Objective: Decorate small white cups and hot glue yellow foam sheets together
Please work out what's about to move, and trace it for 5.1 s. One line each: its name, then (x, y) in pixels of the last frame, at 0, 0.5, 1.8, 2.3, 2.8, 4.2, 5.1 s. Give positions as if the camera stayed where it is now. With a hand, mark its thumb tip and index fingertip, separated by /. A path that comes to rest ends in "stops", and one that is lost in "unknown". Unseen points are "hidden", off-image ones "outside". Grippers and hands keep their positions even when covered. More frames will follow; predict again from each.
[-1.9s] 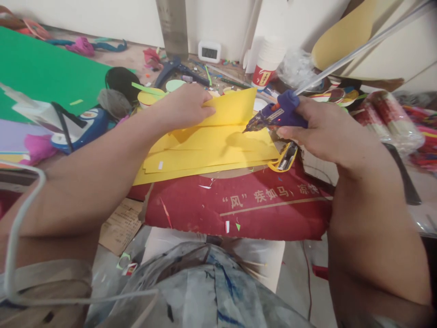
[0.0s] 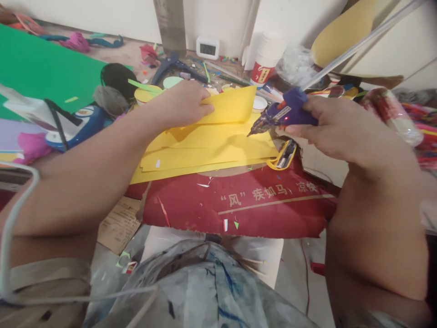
blue hot glue gun: (279, 109) (277, 111) (272, 117) (263, 121) (272, 117) (254, 109) (261, 110)
yellow foam sheet: (220, 108) (221, 109) (221, 109) (221, 110) (221, 110) (211, 114) (215, 107)
left hand: (212, 111)/(203, 117) (213, 110)/(205, 116) (211, 109)/(203, 117) (213, 111)/(205, 118) (211, 110)/(204, 117) (206, 119)/(198, 120) (212, 108)/(200, 116)

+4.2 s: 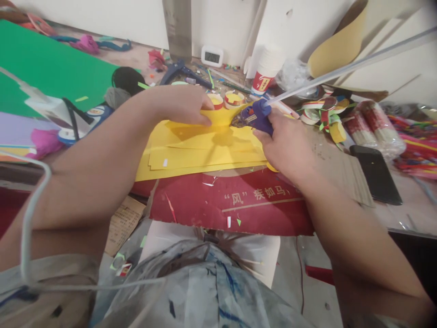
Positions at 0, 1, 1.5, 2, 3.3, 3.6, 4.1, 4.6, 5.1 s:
blue hot glue gun: (256, 115) (263, 116) (247, 122) (240, 123) (267, 116) (273, 121) (270, 128) (270, 128) (262, 131)
yellow foam sheet: (216, 118) (220, 112) (221, 112) (219, 107) (223, 113) stops
left hand: (211, 122)/(203, 123) (217, 112)/(205, 119) (217, 112)/(207, 121) (215, 106)/(201, 116) (215, 112)/(208, 117) stops
right hand: (254, 132)/(254, 120) (258, 132)/(257, 116) (249, 134)/(248, 120) (241, 136)/(240, 119) (265, 128)/(267, 131) (270, 134)/(272, 139) (270, 138)/(275, 144) (265, 138)/(276, 147) (258, 141)/(268, 150)

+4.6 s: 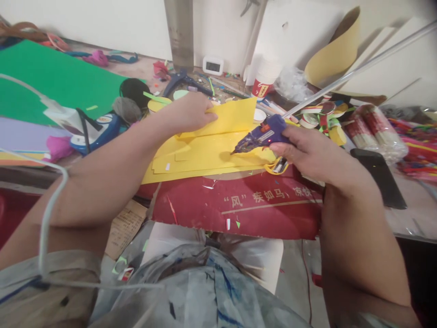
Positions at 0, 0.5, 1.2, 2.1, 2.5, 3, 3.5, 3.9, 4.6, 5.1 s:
blue hot glue gun: (268, 133) (259, 136) (267, 133) (245, 130) (239, 129) (233, 129) (219, 131) (234, 132) (226, 132) (240, 132)
yellow foam sheet: (221, 119) (222, 119) (222, 119) (222, 119) (218, 117) (215, 115) (213, 114) (214, 117) stops
right hand: (263, 142)/(274, 151) (256, 146)/(266, 154) (264, 143)/(272, 150) (243, 139)/(244, 132) (238, 137)/(241, 127) (229, 138)/(235, 128) (218, 141)/(223, 134) (234, 143)/(236, 131) (224, 140)/(229, 128) (234, 144)/(236, 135)

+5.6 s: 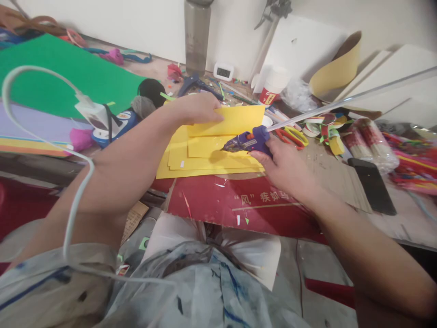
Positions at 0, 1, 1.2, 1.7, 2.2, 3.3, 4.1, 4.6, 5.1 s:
blue hot glue gun: (253, 140) (249, 140) (262, 138) (259, 132) (275, 136) (286, 132) (293, 138) stops
right hand: (250, 153)/(250, 144) (249, 151)/(249, 145) (260, 148)/(258, 142) (260, 142)/(262, 138) (273, 146)/(273, 141) (284, 142)/(287, 141) (290, 146)/(292, 147) (291, 147)/(294, 148) (294, 147)/(297, 148)

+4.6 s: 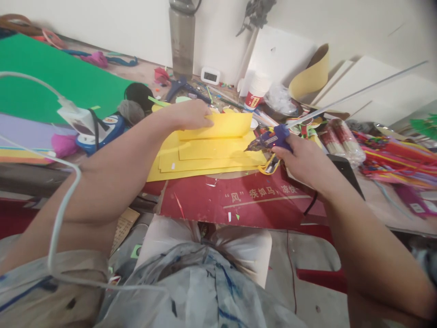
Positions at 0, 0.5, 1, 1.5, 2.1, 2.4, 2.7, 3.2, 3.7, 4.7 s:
blue hot glue gun: (275, 138) (275, 138) (274, 136) (271, 134) (267, 138) (268, 139) (271, 142) (261, 139) (256, 140) (244, 131)
right hand: (273, 147)/(276, 148) (276, 147)/(279, 147) (272, 144)/(275, 144) (270, 143)/(271, 144) (268, 146)/(268, 146) (268, 147)/(269, 144) (269, 150)/(271, 146) (260, 151)/(261, 151) (255, 148)/(257, 145) (241, 144)/(243, 139)

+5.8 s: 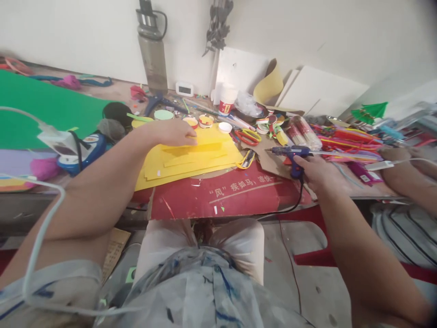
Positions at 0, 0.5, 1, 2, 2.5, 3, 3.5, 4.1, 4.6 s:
blue hot glue gun: (296, 157) (293, 160) (290, 164) stops
yellow foam sheet: (197, 142) (196, 147) (191, 151) stops
left hand: (196, 143)/(192, 144) (202, 145)/(194, 148) (200, 155)/(198, 140) (200, 165)/(195, 138) (201, 165)/(201, 138) (203, 163)/(196, 138) (202, 164)/(198, 140) (200, 155)/(197, 139) (202, 163)/(197, 139)
right hand: (290, 154)/(295, 160) (269, 147)/(265, 152) (197, 153)/(207, 140) (192, 138)/(207, 127) (188, 144)/(201, 132) (194, 145)/(209, 136) (189, 143)/(203, 133) (197, 142)/(211, 134) (202, 144)/(213, 135)

